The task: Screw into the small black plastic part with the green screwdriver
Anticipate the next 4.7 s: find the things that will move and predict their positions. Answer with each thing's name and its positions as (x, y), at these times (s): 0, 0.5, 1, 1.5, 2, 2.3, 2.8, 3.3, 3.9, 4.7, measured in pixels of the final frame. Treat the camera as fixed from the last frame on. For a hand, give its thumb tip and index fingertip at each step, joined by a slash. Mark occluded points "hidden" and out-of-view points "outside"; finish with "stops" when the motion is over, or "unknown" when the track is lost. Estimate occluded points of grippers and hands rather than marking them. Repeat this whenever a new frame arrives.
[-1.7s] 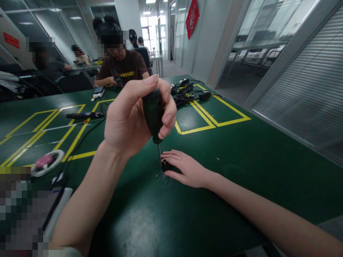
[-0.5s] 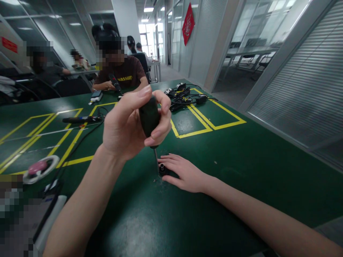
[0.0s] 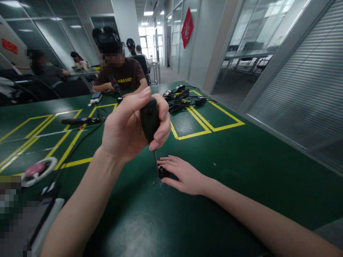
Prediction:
left hand: (164, 80)/(162, 121) (161, 75)/(159, 125) (157, 74)/(163, 130) (154, 70)/(169, 128) (160, 84)/(172, 121) (163, 81)/(160, 132) (160, 66)/(161, 133) (158, 69)/(161, 128) (161, 82)/(157, 127) (153, 67)/(163, 132)

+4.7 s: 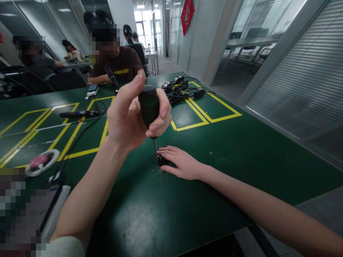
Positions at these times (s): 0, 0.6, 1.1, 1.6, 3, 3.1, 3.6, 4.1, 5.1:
green screwdriver: (151, 117) (149, 115) (151, 115) (155, 116) (153, 113) (153, 113) (153, 114) (149, 112) (144, 112)
left hand: (150, 53)/(161, 119) (155, 63)/(162, 114) (149, 56)/(160, 107) (163, 72)/(160, 108) (127, 72)/(162, 106) (130, 68)/(164, 107) (134, 68)/(172, 107) (132, 66)/(157, 103) (127, 62)/(157, 95)
right hand: (158, 170)/(155, 161) (159, 170)/(154, 159) (170, 147)/(169, 150) (136, 149)/(133, 161) (164, 154)/(160, 160) (167, 159)/(163, 163) (194, 133)/(193, 145) (159, 173)/(156, 161) (157, 170)/(155, 160)

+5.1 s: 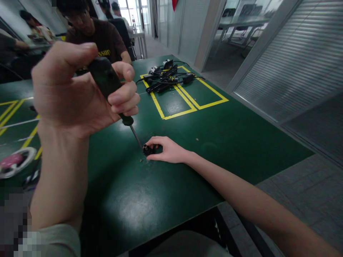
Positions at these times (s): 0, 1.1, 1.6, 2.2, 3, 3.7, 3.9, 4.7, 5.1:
green screwdriver: (116, 99) (116, 99) (119, 100) (124, 101) (118, 104) (120, 103) (119, 103) (119, 106) (119, 109)
left hand: (85, 32)/(125, 76) (90, 37)/(121, 72) (97, 42)/(122, 77) (98, 43)/(124, 79) (92, 20)/(124, 83) (83, 16)/(115, 87) (81, 14)/(119, 85) (95, 40)/(125, 100) (87, 25)/(127, 104)

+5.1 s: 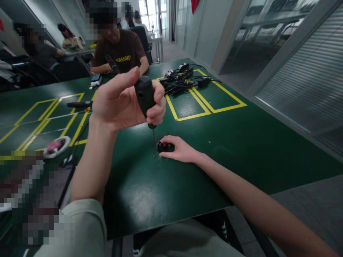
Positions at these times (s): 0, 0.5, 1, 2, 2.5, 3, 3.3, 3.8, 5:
green screwdriver: (148, 108) (149, 108) (145, 108) (147, 106) (147, 107) (149, 101) stops
left hand: (135, 48)/(154, 104) (134, 48)/(157, 104) (142, 70)/(156, 97) (129, 32)/(156, 98) (135, 41)/(161, 99) (135, 45)/(158, 89) (138, 44)/(163, 86) (134, 43)/(158, 90) (136, 46)/(157, 93)

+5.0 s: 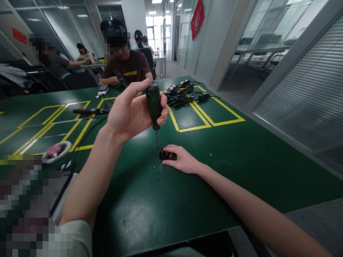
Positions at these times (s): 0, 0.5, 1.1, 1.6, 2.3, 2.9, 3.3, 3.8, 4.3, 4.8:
green screwdriver: (155, 114) (154, 114) (153, 114) (154, 114) (153, 117) (147, 117) (150, 112) (153, 112) (153, 111) (150, 113)
left hand: (150, 67)/(164, 106) (148, 62)/(164, 106) (151, 66)/(172, 98) (158, 75)/(164, 103) (158, 81)/(162, 108) (158, 86)/(145, 100) (153, 69)/(157, 96) (152, 75)/(161, 90) (146, 61)/(162, 93) (158, 82)/(155, 94)

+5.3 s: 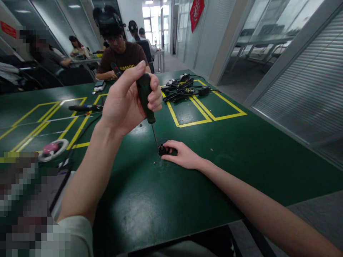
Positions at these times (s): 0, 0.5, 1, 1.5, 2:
left hand: (141, 43)/(154, 91) (148, 46)/(154, 89) (150, 55)/(168, 84) (159, 58)/(150, 96) (146, 39)/(155, 95)

